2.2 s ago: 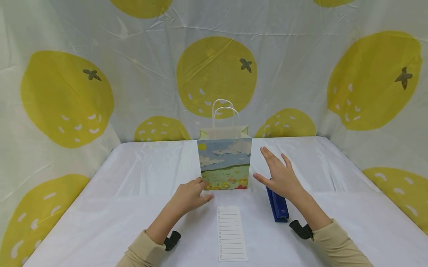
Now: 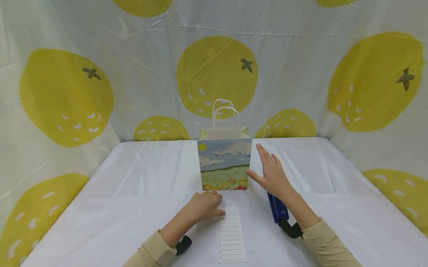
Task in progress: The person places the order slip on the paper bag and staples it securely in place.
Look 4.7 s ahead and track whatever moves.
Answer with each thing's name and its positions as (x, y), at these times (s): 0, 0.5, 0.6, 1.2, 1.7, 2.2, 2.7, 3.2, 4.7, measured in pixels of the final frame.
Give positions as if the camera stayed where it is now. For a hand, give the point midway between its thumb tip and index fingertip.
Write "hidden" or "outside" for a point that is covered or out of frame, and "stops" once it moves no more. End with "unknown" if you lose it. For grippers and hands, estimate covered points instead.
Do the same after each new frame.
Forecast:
white lined order slip: (231, 234) (231, 234) (231, 234) (229, 232) (227, 230) (224, 229) (223, 225) (224, 218) (223, 174)
left hand: (228, 209) (228, 214) (227, 214) (227, 215) (227, 214) (225, 210) (225, 205) (228, 198) (222, 167)

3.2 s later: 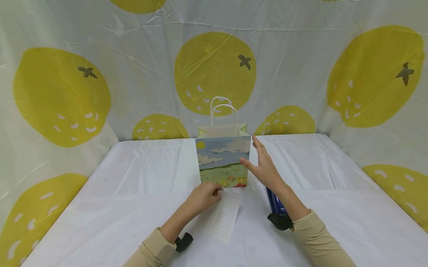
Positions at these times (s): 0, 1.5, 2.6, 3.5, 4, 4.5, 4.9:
white lined order slip: (224, 217) (222, 172) (224, 166) (225, 164) (226, 161) stops
left hand: (227, 196) (221, 165) (220, 160) (222, 159) (222, 156) (221, 153) (221, 150)

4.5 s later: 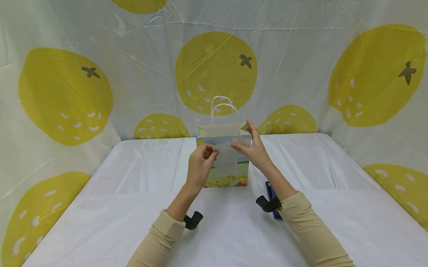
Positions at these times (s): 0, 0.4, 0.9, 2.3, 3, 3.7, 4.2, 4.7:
left hand: (222, 152) (221, 149) (222, 147) (221, 144) (220, 144) (213, 140) (214, 131) (221, 131)
right hand: (245, 131) (244, 129) (242, 129) (240, 137) stops

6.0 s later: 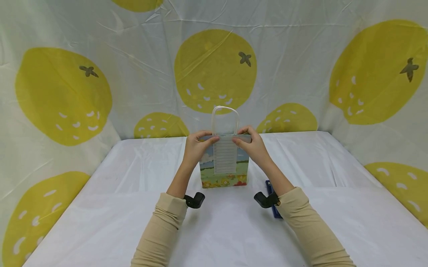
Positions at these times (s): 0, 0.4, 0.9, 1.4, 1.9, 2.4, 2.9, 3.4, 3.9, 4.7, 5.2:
blue stapler: (276, 197) (276, 197) (276, 197) (276, 197) (276, 197) (276, 197) (276, 197) (277, 196) (277, 196) (275, 193) (270, 180)
right hand: (240, 137) (244, 135) (252, 138) (261, 151) (267, 161) (274, 170) (278, 181) (281, 192) (282, 199) (284, 199) (280, 185)

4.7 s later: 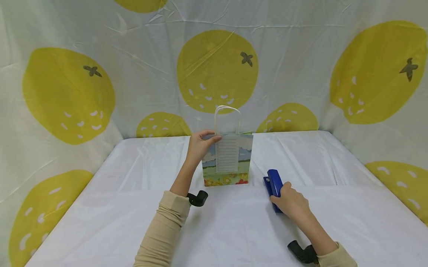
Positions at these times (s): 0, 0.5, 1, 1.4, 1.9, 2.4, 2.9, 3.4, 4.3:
blue stapler: (277, 190) (272, 177) (272, 167) (270, 167) (274, 164) (278, 158) (286, 157) (288, 153) (287, 148)
right hand: (285, 196) (281, 182) (281, 171) (279, 166) (286, 159) (295, 155) (306, 156) (306, 152) (292, 143)

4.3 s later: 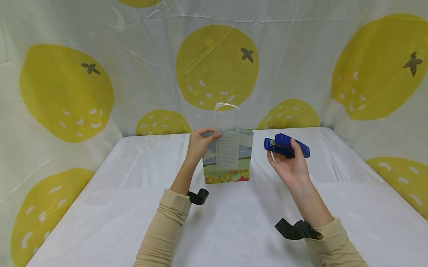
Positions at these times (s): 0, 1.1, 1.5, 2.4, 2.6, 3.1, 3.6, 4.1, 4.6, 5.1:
blue stapler: (288, 146) (278, 131) (277, 124) (268, 111) (266, 109) (259, 108) (251, 106) (246, 107) (238, 112) (235, 116)
right hand: (294, 141) (280, 125) (279, 117) (267, 105) (264, 104) (258, 103) (250, 104) (246, 107) (240, 112) (238, 116)

